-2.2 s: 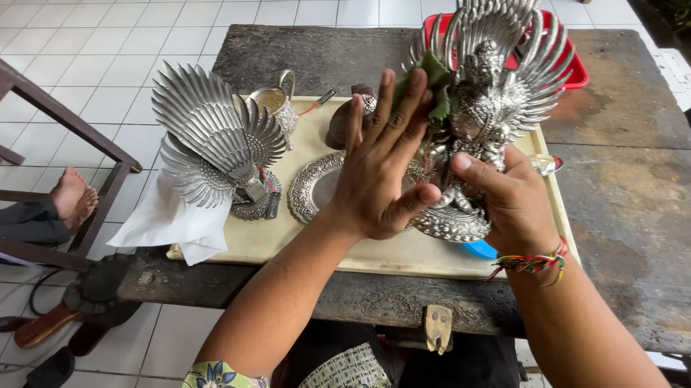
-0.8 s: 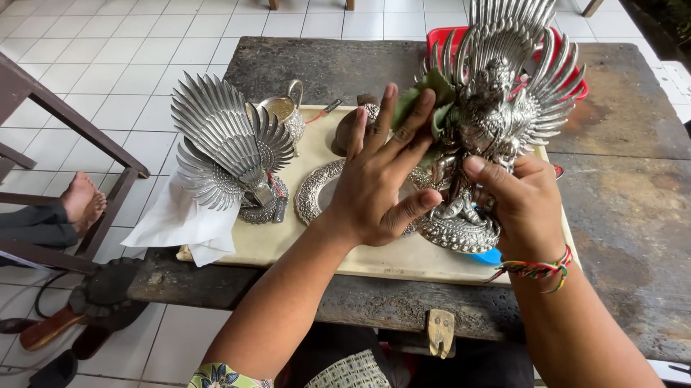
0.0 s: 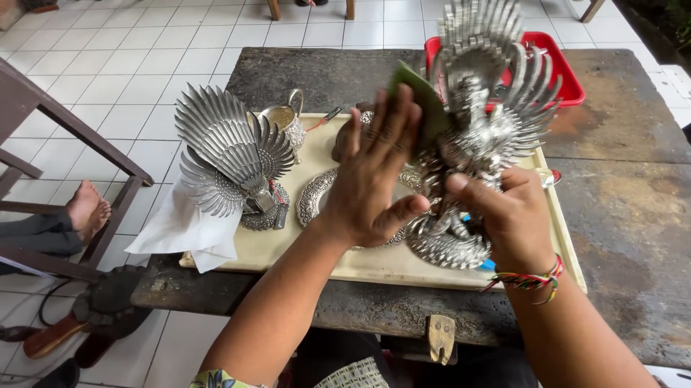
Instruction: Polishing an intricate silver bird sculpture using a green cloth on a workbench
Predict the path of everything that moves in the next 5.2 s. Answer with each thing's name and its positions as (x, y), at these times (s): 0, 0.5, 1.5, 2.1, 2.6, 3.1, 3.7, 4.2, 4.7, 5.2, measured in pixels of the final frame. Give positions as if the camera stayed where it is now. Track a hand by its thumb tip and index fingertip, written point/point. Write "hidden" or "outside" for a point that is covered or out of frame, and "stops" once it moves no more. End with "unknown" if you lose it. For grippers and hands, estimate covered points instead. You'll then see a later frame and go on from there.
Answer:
silver Garuda bird sculpture on round base: (475, 140) (464, 142) (454, 147) (457, 151) (466, 148) (472, 143) (488, 139) (475, 148) (471, 151) (464, 178)
green polishing cloth: (422, 102) (415, 99) (411, 87) (413, 86) (422, 83) (424, 99) (441, 109) (437, 89) (419, 100) (419, 115)
left hand: (420, 206)/(413, 107) (411, 205)/(403, 108) (408, 187)/(396, 89) (411, 194)/(398, 96) (415, 197)/(407, 96) (422, 208)/(421, 110) (439, 216)/(441, 123) (429, 195)/(422, 97) (423, 133)/(429, 110) (425, 130)/(404, 96)
right hand: (450, 181)/(452, 181) (446, 187)/(458, 206) (436, 197)/(463, 211) (440, 194)/(442, 195) (447, 194)/(451, 192) (457, 191)/(458, 185) (472, 180)/(487, 184) (465, 199)/(500, 211) (466, 196)/(475, 197) (457, 224)/(512, 222)

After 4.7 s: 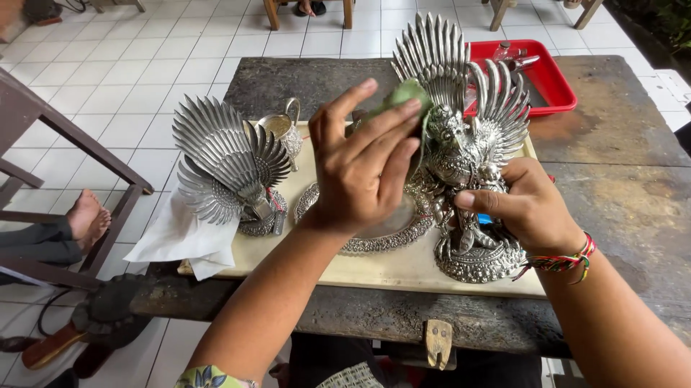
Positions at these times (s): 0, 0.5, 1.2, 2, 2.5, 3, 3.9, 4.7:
silver Garuda bird sculpture on round base: (461, 156) (455, 183) (439, 196) (447, 190) stops
green polishing cloth: (408, 108) (408, 122) (393, 135) (397, 148) (400, 142) (386, 132) (387, 140) (388, 139)
left hand: (412, 140)/(418, 118) (415, 137)/(394, 105) (376, 139)/(375, 153) (389, 166)/(388, 147) (391, 157)/(386, 154) (382, 149)/(376, 176) (401, 160)/(389, 161) (406, 164)/(384, 169)
right hand: (456, 201)/(466, 201) (449, 228)/(502, 225) (439, 240)/(500, 229) (441, 231)/(494, 230) (440, 230)/(479, 237) (440, 228)/(476, 237) (438, 222)/(467, 233) (436, 216)/(462, 229)

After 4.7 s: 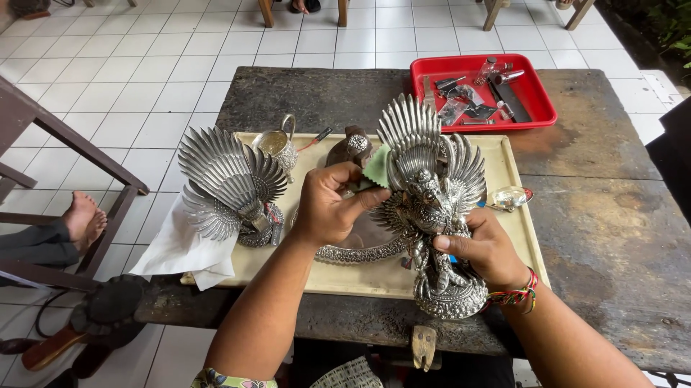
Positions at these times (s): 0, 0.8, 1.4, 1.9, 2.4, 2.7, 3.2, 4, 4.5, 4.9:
green polishing cloth: (378, 167) (377, 167) (376, 172) (373, 179) (373, 180) (370, 189) (352, 165) (383, 165) (380, 163) (385, 172)
left hand: (394, 191)/(374, 194) (387, 189)/(383, 171) (374, 190)/(370, 157) (373, 183)/(368, 180) (387, 202)/(371, 193) (398, 204)/(376, 202) (342, 188)/(366, 158) (393, 174)/(386, 177) (389, 173)/(378, 194) (395, 191)/(377, 196)
right hand: (422, 233)/(446, 245) (425, 229)/(445, 242) (425, 230)/(443, 244) (436, 229)/(454, 243) (435, 227)/(450, 238) (437, 228)/(451, 237) (433, 224)/(444, 230) (422, 235)/(438, 239) (424, 233)/(440, 238) (426, 231)/(443, 236)

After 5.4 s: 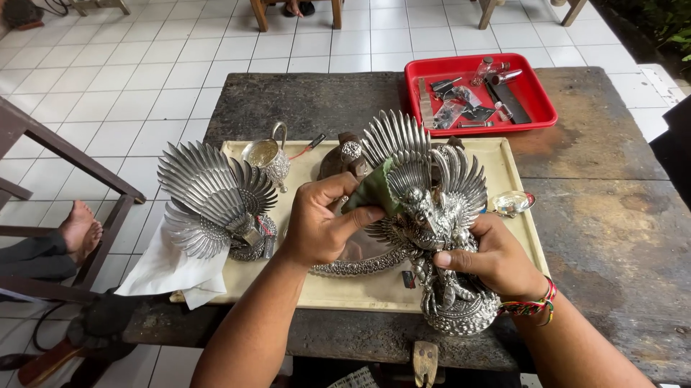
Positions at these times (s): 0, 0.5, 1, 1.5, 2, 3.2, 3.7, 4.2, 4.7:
silver Garuda bird sculpture on round base: (432, 222) (427, 224) (428, 223) (427, 216) (438, 201) (440, 209) (429, 219) (432, 215) (437, 210)
green polishing cloth: (375, 190) (373, 189) (371, 191) (305, 157) (347, 172) (386, 192) (376, 201) (378, 199) (380, 185)
left hand: (391, 212)/(369, 216) (391, 208)/(379, 205) (396, 208)/(379, 210) (304, 164)/(317, 186) (361, 175)/(345, 190) (374, 192)/(372, 185) (370, 186)/(358, 194) (381, 190)/(366, 184) (383, 183)/(366, 186)
right hand: (426, 238)/(445, 245) (423, 238)/(442, 245) (425, 234)/(444, 243) (422, 237)/(441, 244) (428, 234)/(431, 230) (433, 234)/(437, 237) (423, 240)/(435, 246) (417, 240)/(433, 247) (428, 239)/(441, 244)

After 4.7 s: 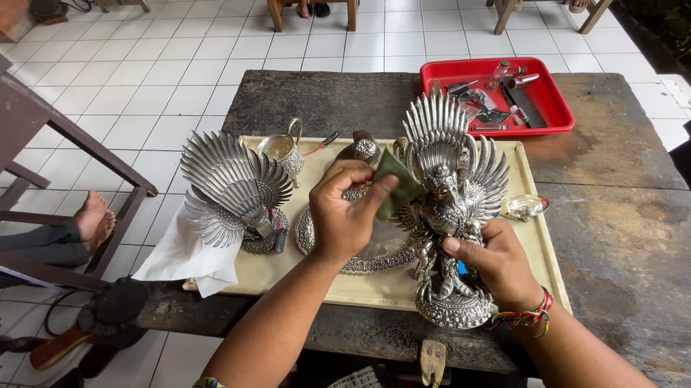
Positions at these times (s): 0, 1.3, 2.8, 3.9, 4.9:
green polishing cloth: (395, 182) (387, 188) (386, 197) stops
left hand: (398, 180)/(381, 183) (417, 204)/(396, 193) (406, 198)/(396, 189) (410, 194)/(392, 205) (415, 188)/(405, 196)
right hand: (440, 238)/(453, 243) (429, 243)/(442, 248) (425, 242)/(435, 245) (434, 237)/(448, 243) (428, 238)/(444, 245)

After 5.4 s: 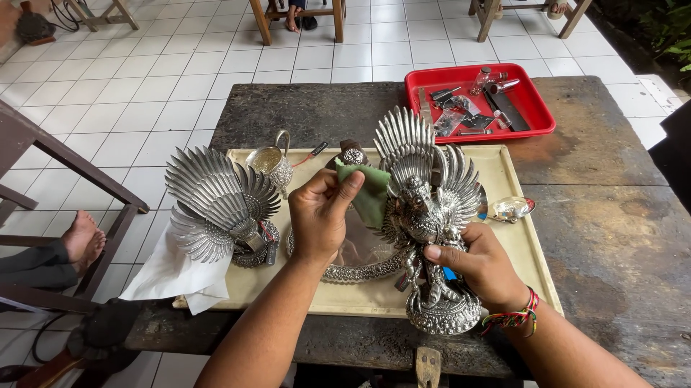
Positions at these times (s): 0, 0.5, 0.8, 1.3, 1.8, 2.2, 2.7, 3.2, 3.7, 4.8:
left hand: (361, 172)/(354, 190) (356, 186)/(370, 183) (385, 196)/(361, 175) (387, 191)/(364, 187) (382, 190)/(368, 183) (386, 195)/(370, 199) (383, 196)/(368, 203) (386, 194)/(373, 203) (367, 187)/(380, 191) (391, 200)/(380, 196)
right hand: (413, 244)/(426, 249) (414, 231)/(433, 247) (411, 241)/(428, 253) (415, 240)/(423, 248) (418, 238)/(430, 245) (417, 241)/(429, 246) (407, 246)/(420, 256) (418, 244)/(425, 253) (422, 234)/(441, 247) (419, 237)/(432, 251)

